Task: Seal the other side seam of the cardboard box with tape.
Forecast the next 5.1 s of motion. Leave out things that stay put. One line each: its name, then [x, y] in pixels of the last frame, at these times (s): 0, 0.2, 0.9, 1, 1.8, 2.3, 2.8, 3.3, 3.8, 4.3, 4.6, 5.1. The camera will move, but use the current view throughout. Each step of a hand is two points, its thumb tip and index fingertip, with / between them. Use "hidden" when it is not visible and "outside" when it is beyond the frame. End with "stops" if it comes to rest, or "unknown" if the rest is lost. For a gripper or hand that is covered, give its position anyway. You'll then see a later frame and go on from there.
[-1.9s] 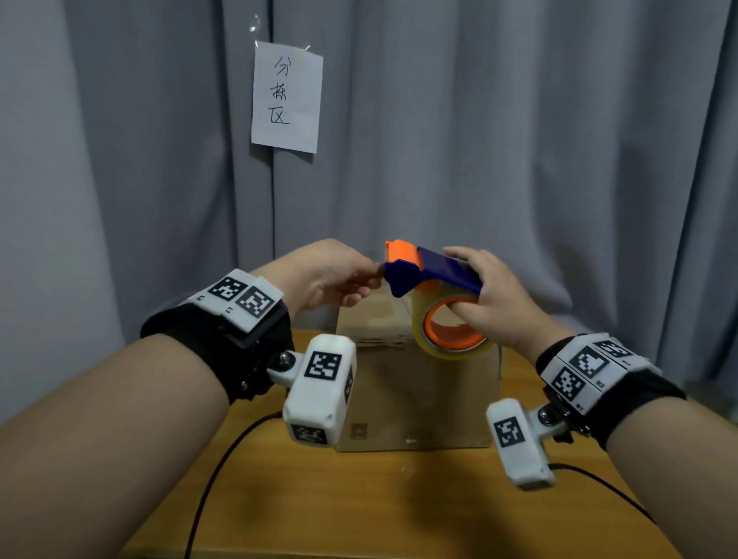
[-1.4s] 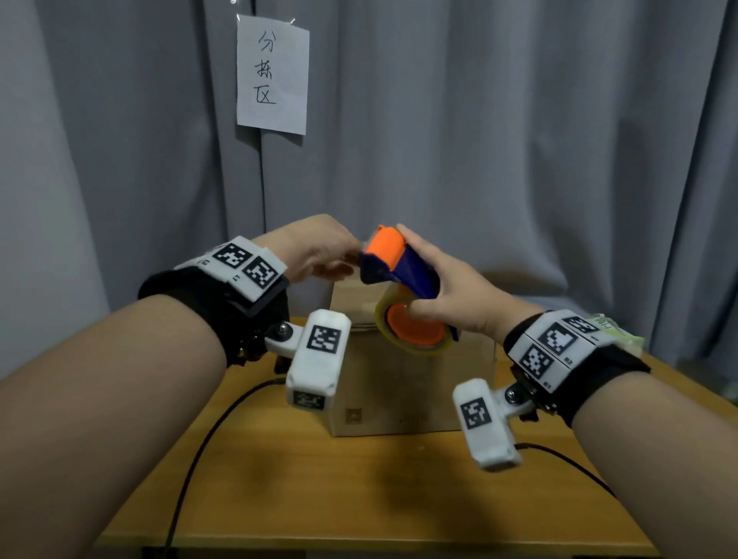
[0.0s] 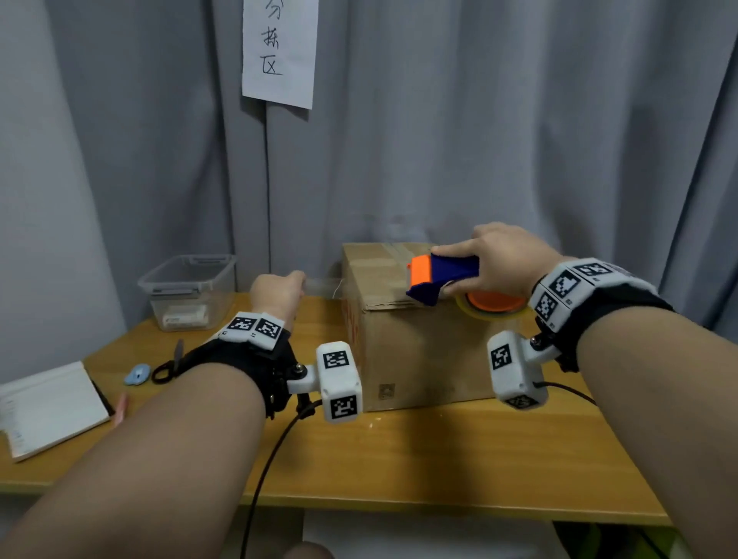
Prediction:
blue and orange tape dispenser: [459, 280] [455, 278] [463, 287] [463, 287] [471, 284] [472, 285] [475, 281] [459, 278] stops
left hand: [302, 276]/[305, 290] [307, 281]/[303, 306] [314, 302]/[310, 325] [322, 314]/[319, 336] [315, 287]/[312, 302] [312, 284]/[313, 302] [309, 286]/[308, 294] [304, 300]/[306, 306] [354, 319]/[349, 347] [357, 321]/[361, 353] [354, 336]/[345, 366] [346, 313]/[369, 321]
right hand: [440, 290]/[430, 244] [436, 288]/[422, 246] [446, 289]/[431, 254] [447, 290]/[432, 255] [455, 288]/[444, 250] [454, 288]/[446, 250] [456, 287]/[444, 247] [448, 274]/[425, 248] stops

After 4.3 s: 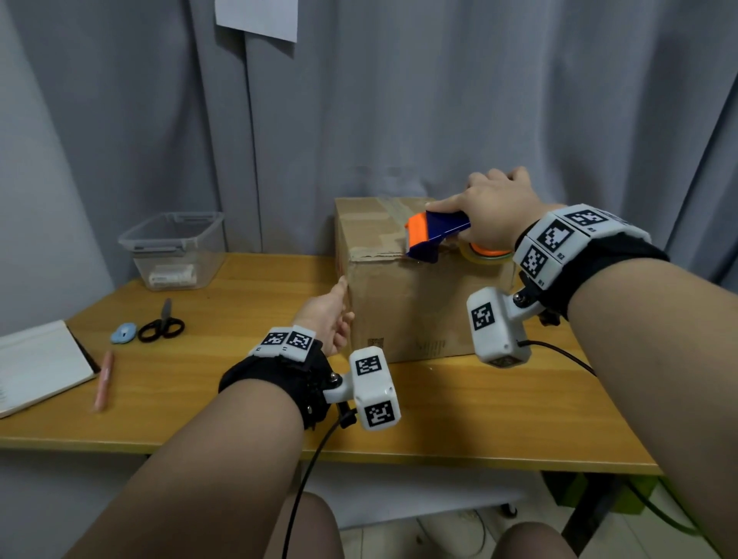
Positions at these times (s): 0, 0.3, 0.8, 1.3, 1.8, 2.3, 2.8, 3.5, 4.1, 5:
blue and orange tape dispenser: [452, 231] [453, 229] [453, 230] [453, 231] [453, 229] [455, 229] [441, 225] [436, 224] [461, 228] [439, 235]
cardboard box: [417, 282] [417, 282] [417, 282] [417, 282] [417, 282] [419, 281] [404, 277] [397, 275] [400, 274] [386, 286]
left hand: [347, 276]/[351, 308] [344, 291]/[335, 323] [333, 266]/[360, 276] [354, 274]/[366, 238] [369, 291]/[365, 241] [365, 267]/[375, 249] [351, 257]/[357, 235] [355, 259]/[349, 237] [391, 261]/[392, 231] [374, 268]/[377, 238]
right hand: [451, 221]/[421, 197] [449, 220]/[421, 197] [449, 221]/[420, 198] [445, 223]/[420, 194] [443, 224]/[421, 195] [446, 222]/[421, 195] [427, 240]/[404, 188] [419, 238]/[394, 198] [444, 237]/[422, 208] [413, 244]/[400, 213]

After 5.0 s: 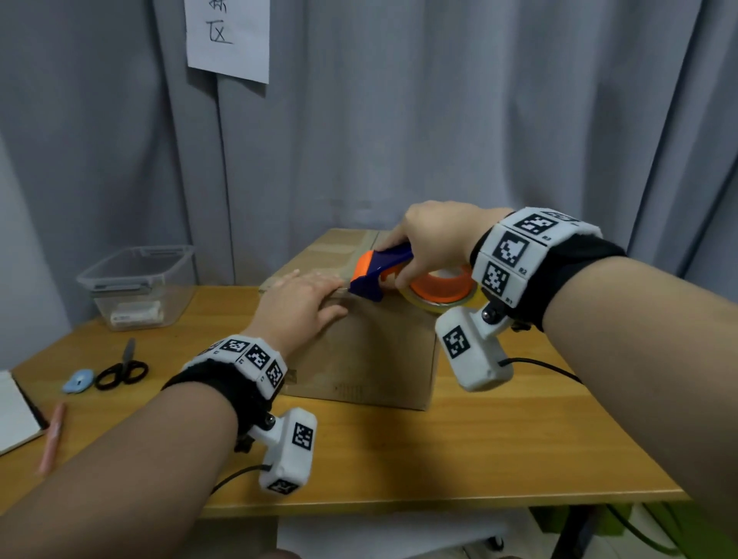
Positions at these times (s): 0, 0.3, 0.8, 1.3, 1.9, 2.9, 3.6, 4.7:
blue and orange tape dispenser: [409, 273] [456, 278] [456, 289] [455, 283] [500, 297] [544, 297] [535, 301] [523, 357]
left hand: [347, 305]/[349, 275] [350, 304]/[344, 276] [367, 309]/[364, 278] [380, 309]/[377, 279] [403, 305]/[396, 283] [405, 301]/[399, 280] [429, 309]/[425, 285] [430, 309]/[425, 283]
right hand: [384, 283]/[370, 251] [437, 286]/[415, 249] [439, 292]/[420, 255] [431, 287]/[409, 249] [469, 298]/[450, 257] [510, 302]/[491, 256] [508, 304]/[481, 260] [512, 352]/[480, 323]

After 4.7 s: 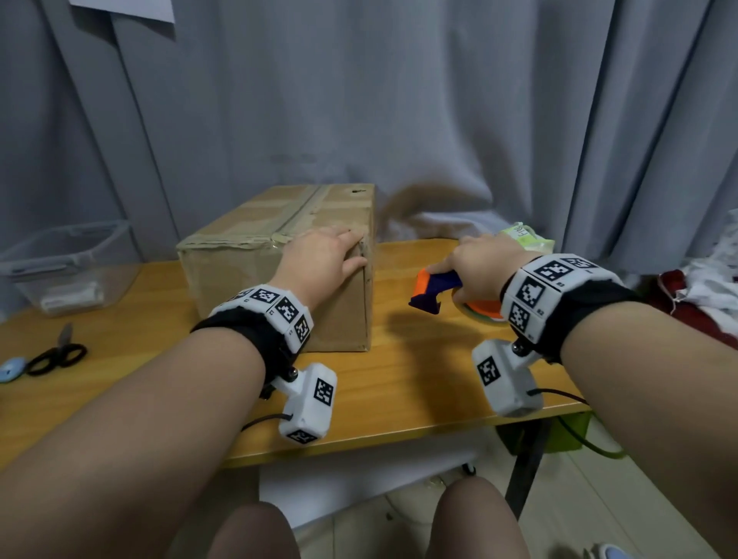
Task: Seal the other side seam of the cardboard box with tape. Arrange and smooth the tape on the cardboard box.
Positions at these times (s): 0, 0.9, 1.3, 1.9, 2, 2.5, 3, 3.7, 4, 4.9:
blue and orange tape dispenser: [452, 289] [468, 316] [446, 299] [459, 303] [460, 310] [431, 318] stops
cardboard box: [286, 267] [286, 267] [286, 267] [286, 267] [286, 267] [300, 266] [303, 267] [306, 268] stops
left hand: [365, 254]/[361, 228] [366, 256]/[360, 228] [366, 254]/[359, 227] [366, 254]/[361, 226] [367, 255]/[362, 227] [378, 256]/[378, 220] [247, 268]/[247, 228] [226, 265]/[231, 257] [225, 230]/[234, 229] [233, 259]/[242, 232]
right hand: [450, 289]/[419, 264] [462, 324]/[447, 281] [440, 297]/[444, 284] [469, 268]/[466, 287] [471, 279]/[478, 308] [429, 228]/[436, 208] [287, 264]/[284, 230] [266, 255]/[267, 259] [265, 264]/[269, 268] [239, 250]/[268, 235]

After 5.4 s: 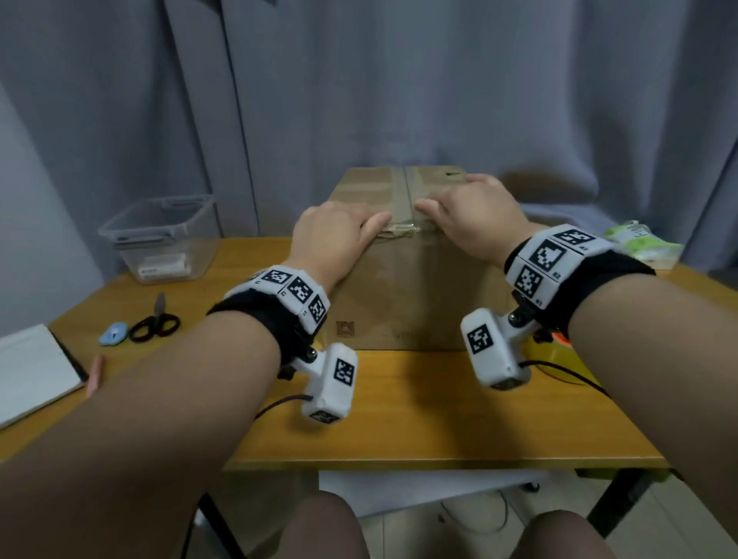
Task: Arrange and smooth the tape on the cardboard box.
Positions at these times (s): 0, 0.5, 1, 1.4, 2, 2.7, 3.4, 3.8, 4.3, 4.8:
left hand: [385, 211]/[380, 216] [422, 208]/[400, 237] [446, 240]/[424, 206] [469, 235]/[460, 207] [508, 242]/[498, 212] [511, 239]/[498, 210] [512, 239]/[485, 225] [495, 238]/[477, 216] [497, 239]/[481, 217] [486, 236]/[484, 214]
right hand: [415, 197]/[430, 215] [442, 203]/[454, 224] [451, 198]/[447, 220] [535, 182]/[526, 206] [512, 284]/[516, 277] [529, 291]/[535, 294] [530, 248]/[516, 239] [509, 246]/[514, 245] [488, 300]/[500, 215] [494, 243]/[501, 219]

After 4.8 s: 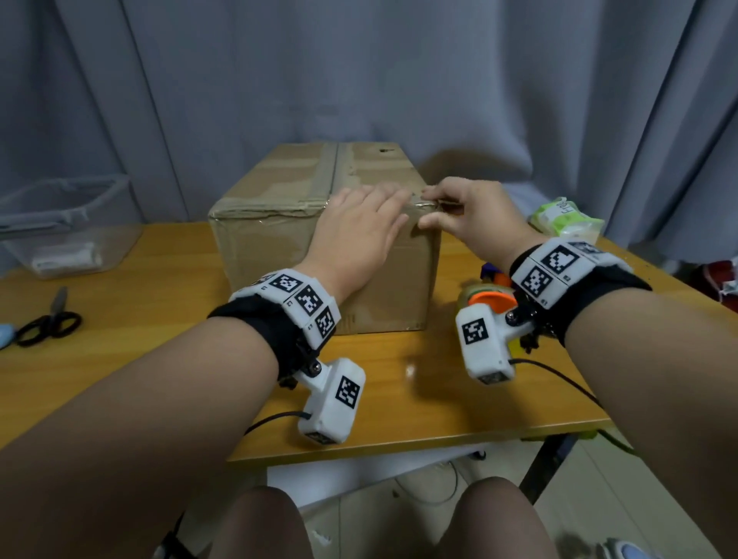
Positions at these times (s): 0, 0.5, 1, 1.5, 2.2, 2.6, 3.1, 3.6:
cardboard box: [331, 239] [330, 241] [332, 242] [321, 247] [326, 238] [311, 233] [283, 218] [294, 207]
left hand: [404, 214]/[403, 191] [405, 267]/[397, 198] [269, 205]/[267, 186] [288, 222]/[293, 209] [302, 233]/[321, 187] [336, 232]/[343, 183] [355, 205]/[356, 167] [367, 197]/[362, 167]
right hand: [415, 222]/[424, 198] [409, 263]/[422, 190] [428, 200]/[425, 206] [427, 197]/[428, 177] [312, 227]/[364, 184] [352, 228]/[364, 202] [411, 198]/[404, 170] [411, 233]/[435, 177]

